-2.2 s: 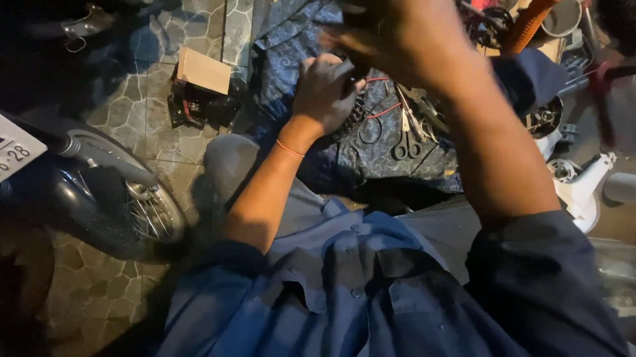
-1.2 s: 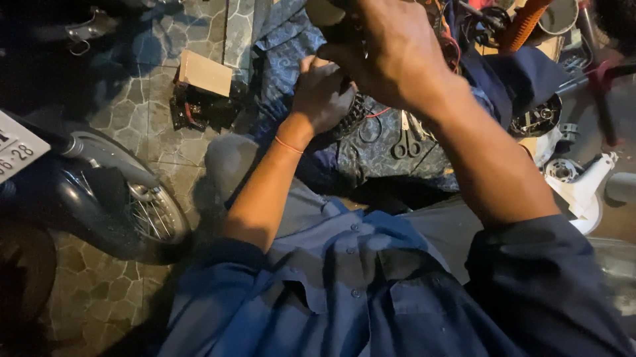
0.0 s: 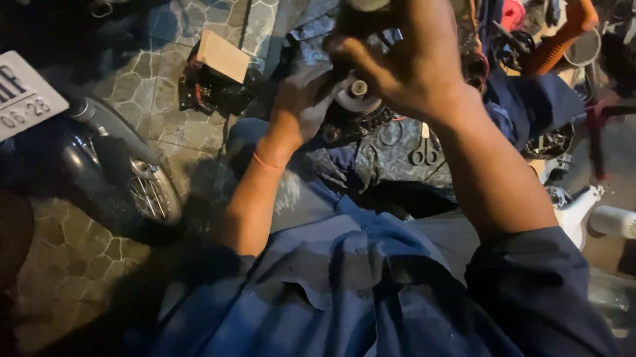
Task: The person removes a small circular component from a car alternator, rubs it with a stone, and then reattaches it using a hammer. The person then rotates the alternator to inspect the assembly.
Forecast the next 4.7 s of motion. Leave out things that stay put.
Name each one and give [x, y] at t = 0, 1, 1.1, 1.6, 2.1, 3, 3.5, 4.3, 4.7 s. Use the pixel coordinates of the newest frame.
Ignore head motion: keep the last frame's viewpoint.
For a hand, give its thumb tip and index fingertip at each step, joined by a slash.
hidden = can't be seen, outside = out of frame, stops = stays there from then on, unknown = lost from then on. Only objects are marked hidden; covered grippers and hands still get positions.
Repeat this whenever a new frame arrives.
cylindrical metal impact screwdriver: [358, 20] [296, 41] [299, 41] [285, 54] [294, 47] [286, 54] [298, 53] [323, 49] [295, 72]
left hand: [342, 81]/[343, 71] [319, 98]/[322, 91] [319, 97]/[322, 92] [315, 100]/[319, 95] [313, 100]/[320, 91] [312, 104]/[320, 99] [314, 102]/[319, 95] [314, 108]/[319, 108] [316, 117]/[316, 115]
right hand: [337, 40]/outside [281, 69]/[284, 17] [283, 69]/[288, 15] [270, 77]/[253, 26] [284, 68]/[280, 21] [282, 82]/[269, 12] [285, 66]/[286, 9] [279, 47]/[301, 16] [265, 76]/[268, 57]

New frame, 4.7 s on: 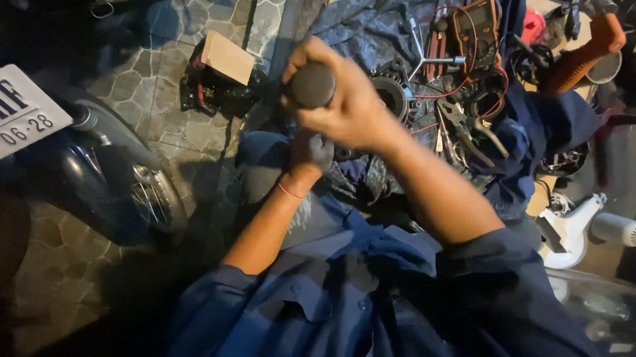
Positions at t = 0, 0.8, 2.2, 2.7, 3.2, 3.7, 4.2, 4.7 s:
car alternator with pulley: [378, 107] [378, 107] [378, 107] [378, 107] [378, 107] [381, 114] [391, 139] [428, 183]
cylindrical metal impact screwdriver: [312, 89] [313, 89] [315, 77] [448, 46] [461, 69] [448, 88] [435, 106] [435, 106]
left hand: [329, 130]/[328, 128] [326, 121]/[330, 112] [321, 124]/[324, 123] [385, 127]/[381, 126] [444, 177]/[432, 150] [329, 104]/[328, 121] [354, 151]/[351, 131] [416, 212]/[385, 141]
right hand: [288, 103]/[292, 83] [285, 102]/[299, 63] [283, 71]/[304, 48] [430, 19]/outside [443, 80]/[470, 43] [416, 72]/[416, 64] [401, 96]/[401, 81] [450, 169]/[447, 150]

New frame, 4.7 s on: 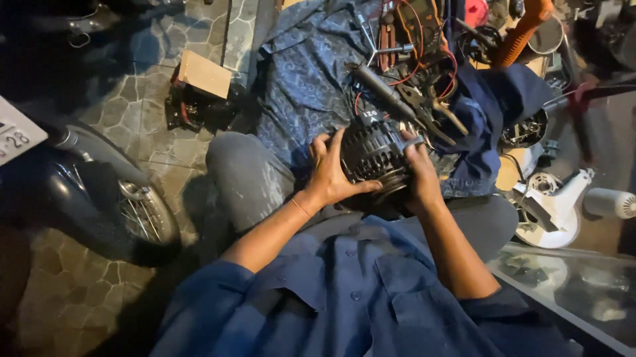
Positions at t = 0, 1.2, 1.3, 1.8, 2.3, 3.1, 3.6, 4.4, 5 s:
car alternator with pulley: [376, 159] [370, 142] [368, 141] [349, 117] [337, 142] [336, 128] [334, 128] [338, 136] [345, 127]
left hand: [377, 192]/[341, 128] [363, 92]/[348, 114] [367, 93]/[350, 108] [334, 114]/[311, 82] [311, 121]/[296, 105] [311, 121]/[297, 103] [309, 122]/[294, 103] [310, 100]/[309, 106] [310, 87]/[310, 102]
right hand: [402, 146]/[401, 130] [401, 154]/[398, 146] [399, 146]/[395, 146] [391, 117]/[384, 109] [377, 129]/[378, 116] [374, 121]/[375, 104] [368, 120]/[369, 105] [366, 105]/[365, 108] [385, 94]/[382, 112]

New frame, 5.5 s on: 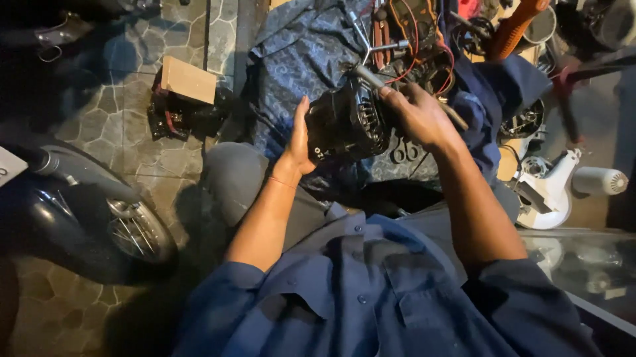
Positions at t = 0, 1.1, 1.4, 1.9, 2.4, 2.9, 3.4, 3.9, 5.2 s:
car alternator with pulley: [348, 123] [337, 101] [339, 109] [356, 94] stops
cylindrical metal impact screwdriver: [372, 79] [372, 79] [372, 79] [372, 79] [368, 86] [402, 70] [448, 42] [502, 88] [440, 108]
left hand: [306, 93]/[339, 101] [308, 125]/[329, 125] [308, 134]/[325, 136] [327, 97]/[307, 79] [317, 40]/[324, 62] [308, 57]/[312, 56] [382, 99]/[385, 97] [381, 114]/[404, 122] [384, 126]/[394, 120]
right hand: [383, 90]/[396, 94] [343, 122]/[334, 58] [363, 131]/[341, 72] [414, 75]/[404, 56] [393, 99]/[382, 80] [414, 95]/[402, 81] [454, 27]/[461, 5] [466, 110]/[503, 66] [437, 118]/[442, 106]

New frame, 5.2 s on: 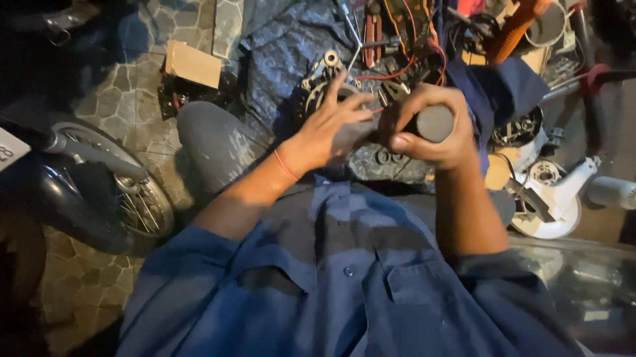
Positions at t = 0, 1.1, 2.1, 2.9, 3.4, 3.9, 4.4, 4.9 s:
car alternator with pulley: [333, 97] [333, 97] [340, 106] [341, 109] [340, 109] [344, 113] [345, 111] [343, 108]
cylindrical metal impact screwdriver: [409, 124] [416, 125] [409, 137] [416, 131] [410, 148] [406, 144] [405, 150] [396, 152]
left hand: [361, 134]/[371, 129] [358, 131]/[368, 125] [357, 141]/[316, 82] [354, 147]/[315, 76] [354, 155]/[313, 76] [352, 152]/[313, 82] [352, 149]/[313, 77] [347, 151]/[305, 77]
right hand: [389, 141]/[397, 127] [411, 134]/[412, 122] [421, 122]/[441, 123] [426, 118]/[447, 121] [477, 167]/[423, 135] [439, 153]/[379, 135] [407, 157]/[396, 150] [399, 182]/[381, 154]

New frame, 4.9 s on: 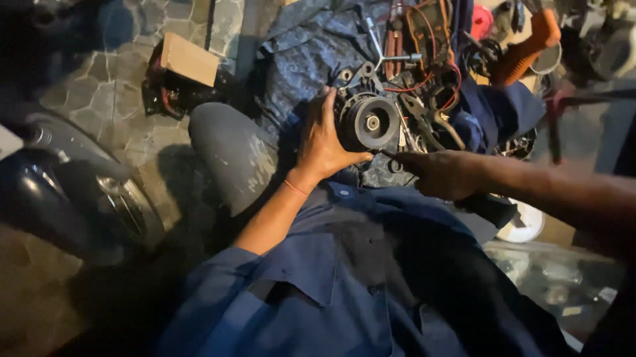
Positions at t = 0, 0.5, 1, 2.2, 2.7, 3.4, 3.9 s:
cylindrical metal impact screwdriver: [417, 163] [405, 86] [385, 83] [381, 71] [370, 69] [390, 81] [389, 76]
left hand: [366, 159]/[332, 85] [361, 156]/[330, 86] [359, 157]/[322, 89] stops
right hand: [422, 192]/[401, 164] [418, 107]/[367, 83] [401, 95]/[356, 75] outside [399, 61]/[399, 68] [421, 84]/[420, 66] [394, 76]/[398, 85]

